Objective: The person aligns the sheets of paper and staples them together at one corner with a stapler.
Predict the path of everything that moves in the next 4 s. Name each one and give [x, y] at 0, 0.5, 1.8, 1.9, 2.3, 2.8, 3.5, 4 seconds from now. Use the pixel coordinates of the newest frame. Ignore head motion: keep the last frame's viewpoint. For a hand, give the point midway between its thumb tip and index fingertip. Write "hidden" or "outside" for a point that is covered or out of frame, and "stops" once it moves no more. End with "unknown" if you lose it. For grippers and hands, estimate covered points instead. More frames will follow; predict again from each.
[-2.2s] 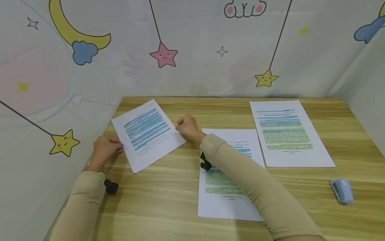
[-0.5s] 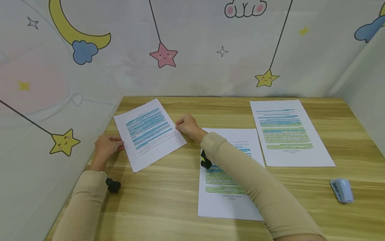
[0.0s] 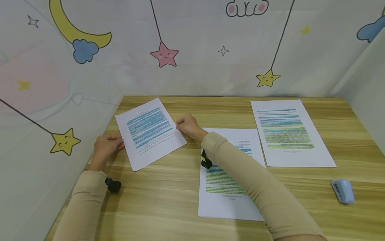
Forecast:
paper sheet with blue highlighting: [151, 133] [150, 132] [150, 130] [150, 130] [151, 132] [152, 134] [155, 135] [159, 133]
right hand: [174, 126] [174, 125] [175, 124] [175, 124] [175, 125] [174, 126] [178, 127] [182, 127]

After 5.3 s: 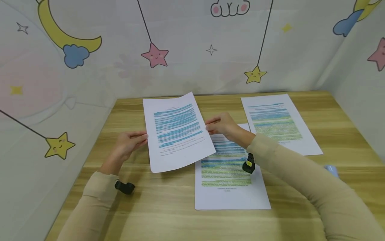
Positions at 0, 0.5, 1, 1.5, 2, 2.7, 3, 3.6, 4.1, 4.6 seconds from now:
paper sheet with blue highlighting: [178, 132] [191, 134] [205, 138] [218, 143] [226, 153] [229, 161] [231, 163] stops
left hand: [144, 134] [155, 134] [166, 135] [178, 141] [186, 147] [190, 154] [192, 156] stops
right hand: [202, 126] [215, 128] [230, 133] [244, 142] [252, 153] [254, 162] [255, 163] [255, 164] [255, 166] [258, 166]

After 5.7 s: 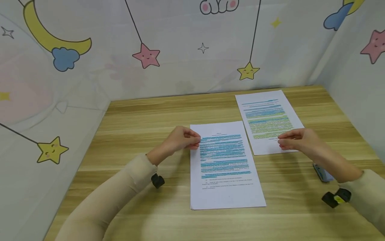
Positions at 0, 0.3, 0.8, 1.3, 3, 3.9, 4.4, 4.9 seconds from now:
left hand: [196, 139] [205, 133] [216, 122] [230, 115] [236, 116] [238, 115] stops
right hand: [273, 139] [280, 130] [284, 119] [289, 113] [295, 117] stops

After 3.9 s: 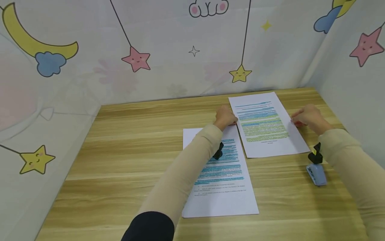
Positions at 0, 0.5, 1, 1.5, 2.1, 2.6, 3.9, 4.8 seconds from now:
paper sheet with blue and yellow-green highlighting: [266, 124] [267, 123] [266, 123] [265, 123] [264, 123] [260, 124] [235, 133] [223, 148]
left hand: [230, 119] [233, 118] [232, 117] [231, 116] [228, 116] [223, 116] [198, 124] [187, 137]
right hand: [287, 120] [287, 119] [287, 118] [285, 116] [283, 116] [280, 116] [259, 124] [248, 140]

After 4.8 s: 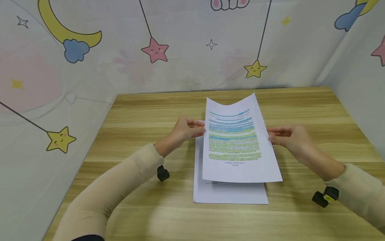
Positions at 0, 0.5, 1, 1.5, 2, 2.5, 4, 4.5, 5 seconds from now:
paper sheet with blue and yellow-green highlighting: [237, 140] [232, 150] [230, 155] [229, 158] stops
left hand: [202, 128] [197, 136] [196, 141] [195, 145] [194, 147] [192, 149] [192, 144] stops
right hand: [262, 134] [258, 143] [255, 148] [252, 151] [252, 153] [253, 153] [253, 146] stops

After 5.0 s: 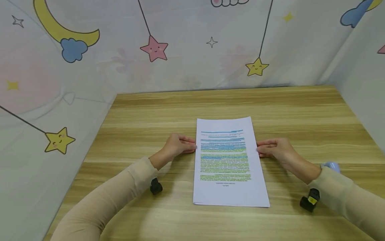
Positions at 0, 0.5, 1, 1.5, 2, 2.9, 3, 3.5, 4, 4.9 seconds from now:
paper sheet with blue and yellow-green highlighting: [228, 161] [228, 160] [227, 151] [228, 121] [230, 100] [229, 97] [229, 97] [230, 99] [230, 97] [230, 100]
left hand: [192, 144] [193, 143] [193, 134] [191, 112] [191, 100] stops
right hand: [252, 146] [251, 145] [252, 138] [257, 116] [260, 102] [259, 102] [259, 101] [259, 102] [258, 100] [262, 100]

